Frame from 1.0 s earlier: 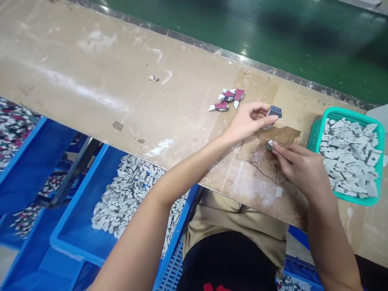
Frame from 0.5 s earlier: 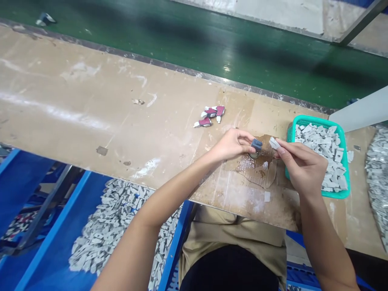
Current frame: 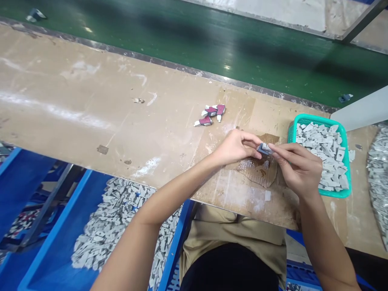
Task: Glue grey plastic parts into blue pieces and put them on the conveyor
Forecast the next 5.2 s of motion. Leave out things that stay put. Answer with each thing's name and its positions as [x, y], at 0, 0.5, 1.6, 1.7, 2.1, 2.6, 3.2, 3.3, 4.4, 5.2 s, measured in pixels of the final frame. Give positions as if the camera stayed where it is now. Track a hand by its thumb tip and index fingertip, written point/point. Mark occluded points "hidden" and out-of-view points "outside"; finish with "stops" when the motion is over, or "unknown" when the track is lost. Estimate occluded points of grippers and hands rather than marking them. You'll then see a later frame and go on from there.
blue plastic piece: [263, 150] [277, 144] hidden hidden [267, 48] hidden hidden hidden hidden hidden
small grey plastic part: [266, 147] [263, 147] [249, 114] [247, 98] hidden hidden hidden hidden hidden hidden
maroon and white plastic piece: [221, 111] [221, 111] [221, 111] [221, 111] [221, 111] [224, 113] [254, 115] [280, 132] [207, 151] hidden
maroon and white plastic piece: [210, 111] [210, 111] [210, 111] [210, 111] [210, 111] [210, 111] [210, 111] [210, 111] [210, 111] [250, 122]
left hand: [263, 158]/[265, 150] [255, 154]/[267, 151] [258, 119]/[248, 113] [253, 100]/[244, 91] [240, 68]/[237, 60] [223, 117]/[219, 116] [251, 121]/[244, 116] [278, 136]/[264, 126] [207, 139]/[202, 138] [270, 132]/[256, 126]
right hand: [275, 154]/[271, 144] [275, 159]/[262, 149] [303, 145]/[301, 131] [301, 148]/[297, 136] [302, 147]/[296, 139] [301, 148]/[295, 141] [300, 148]/[299, 139] [299, 148]/[299, 138] [299, 146]/[296, 138] [299, 148]/[294, 138]

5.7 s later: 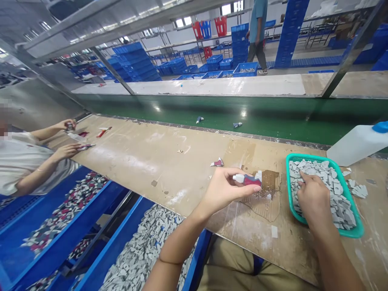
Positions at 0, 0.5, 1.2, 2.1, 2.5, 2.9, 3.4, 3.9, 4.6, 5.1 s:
blue plastic piece: [237, 124] [237, 124] [221, 122] [253, 157] [253, 164] [240, 157] [243, 156] [242, 158] [241, 161] [252, 179]
small grey plastic part: hidden hidden hidden [281, 176] [274, 178] [263, 183] [256, 183] [255, 184] [257, 181] [265, 176]
maroon and white plastic piece: [250, 180] [246, 177] [224, 161] stops
left hand: [263, 193]/[254, 184] [253, 181]/[247, 175] [222, 125]/[217, 125] [258, 163]/[256, 153] [258, 173]/[259, 164] [245, 159]/[249, 154] [246, 156]/[249, 154] [247, 158]/[249, 159] [249, 163]/[250, 161] [260, 188]/[261, 182]
right hand: [302, 183]/[296, 172] [306, 176]/[301, 169] [304, 172]/[302, 170] [282, 176]/[279, 170] [272, 181]/[270, 174] [265, 185]/[262, 178] [261, 187]/[255, 183] [261, 188]/[255, 185] [262, 186]/[258, 180] [269, 181]/[267, 173]

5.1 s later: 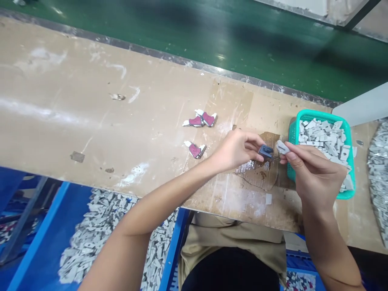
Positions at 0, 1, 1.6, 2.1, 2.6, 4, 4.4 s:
blue plastic piece: [266, 152] [280, 146] hidden [273, 33] hidden hidden hidden
small grey plastic part: [282, 147] [272, 150] [258, 126] hidden hidden hidden hidden
maroon and white plastic piece: [194, 122] [194, 122] [194, 122] [194, 122] [194, 122] [290, 161] [293, 168]
left hand: [264, 161]/[267, 153] [263, 158]/[275, 157] [256, 143]/[255, 126] [246, 55]/[243, 52] [199, 90]/[200, 94] [320, 173]/[296, 154] [328, 179]/[294, 162]
right hand: [286, 154]/[290, 143] [284, 162]/[276, 150] [314, 149]/[330, 123] [303, 144]/[296, 136] [304, 144]/[300, 133] [307, 178]/[340, 148] [316, 179]/[328, 168]

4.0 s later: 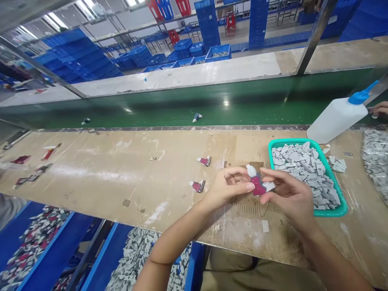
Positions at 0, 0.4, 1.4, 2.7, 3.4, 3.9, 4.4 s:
maroon and white plastic piece: [197, 186] [197, 186] [197, 186] [197, 186] [191, 194] outside hidden
maroon and white plastic piece: [205, 161] [205, 161] [205, 161] hidden [193, 190] hidden hidden
maroon and white plastic piece: [258, 184] [259, 188] [259, 184] [206, 162] [191, 188] outside hidden
left hand: [256, 189]/[253, 178] [255, 192]/[250, 184] [259, 179]/[262, 189] [213, 168]/[209, 155] [196, 196]/[199, 189] unknown
right hand: [255, 195]/[262, 171] [258, 194]/[261, 185] [258, 190]/[267, 194] [283, 169]/[281, 162] [283, 170]/[278, 162] [283, 170]/[277, 162] [282, 167]/[274, 160]

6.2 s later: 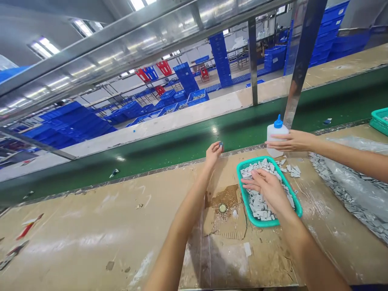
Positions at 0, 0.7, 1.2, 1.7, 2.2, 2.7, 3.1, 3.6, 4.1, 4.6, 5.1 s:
blue plastic piece: [221, 145] [211, 189] [207, 195] [197, 191] [201, 187] [202, 187] [203, 188] [218, 197] [225, 207] [223, 208] [221, 211]
small grey plastic part: hidden [232, 191] [226, 198] [219, 202] [217, 207] [218, 210] [218, 210] [215, 200] [213, 206] [210, 209] [208, 210]
left hand: [223, 147]/[221, 143] [205, 194]/[214, 188] [204, 201]/[205, 196] [192, 196]/[193, 193] [196, 193]/[199, 187] [197, 193]/[200, 188] [196, 195]/[201, 188] [213, 206]/[213, 201] [218, 216]/[217, 210] [217, 216]/[216, 211] [208, 214]/[215, 207]
right hand: [250, 170]/[250, 177] [229, 190]/[233, 187] [218, 204]/[219, 191] [217, 206]/[217, 200] [220, 211]/[215, 202] [220, 214]/[220, 212] [220, 214]/[220, 212] [221, 203]/[212, 199] [220, 207]/[209, 203] [221, 211]/[204, 208] [220, 217]/[197, 215]

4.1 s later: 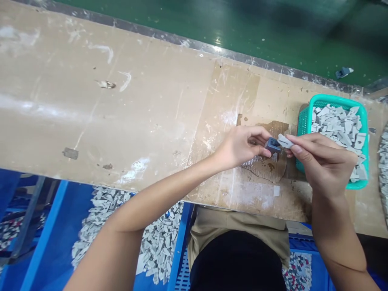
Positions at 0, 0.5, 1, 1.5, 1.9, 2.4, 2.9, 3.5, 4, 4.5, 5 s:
blue plastic piece: [273, 145] [274, 147] [262, 148] [253, 146] [252, 141] [238, 130] [226, 40] [200, 30] stops
blue plastic piece: [344, 73] [344, 73] [344, 73] [344, 73] [344, 73] [344, 73] [344, 73] [349, 58] [354, 44] [353, 120] [268, 113]
small grey plastic part: [284, 141] [276, 142] [272, 143] [278, 149] [275, 133] [260, 119] hidden hidden hidden hidden hidden
small grey plastic part: hidden hidden hidden hidden hidden hidden hidden hidden [339, 134] [284, 142] [266, 145]
left hand: [272, 155]/[273, 147] [273, 155]/[276, 148] [257, 146]/[280, 142] [259, 141]/[282, 128] [281, 148]/[274, 123] [263, 135]/[260, 117] [244, 36]/[243, 27] [265, 47]/[255, 44] [277, 74]/[277, 55] [274, 128]/[264, 109] [265, 117]/[261, 100]
right hand: [290, 147]/[294, 135] [286, 152]/[286, 140] [286, 158]/[288, 148] [302, 152]/[347, 137] [371, 136]/outside [306, 140]/[301, 133] [313, 139]/[301, 139] [339, 130]/[332, 122] [335, 135]/[328, 122] [290, 146]/[275, 137] [275, 150]/[267, 148]

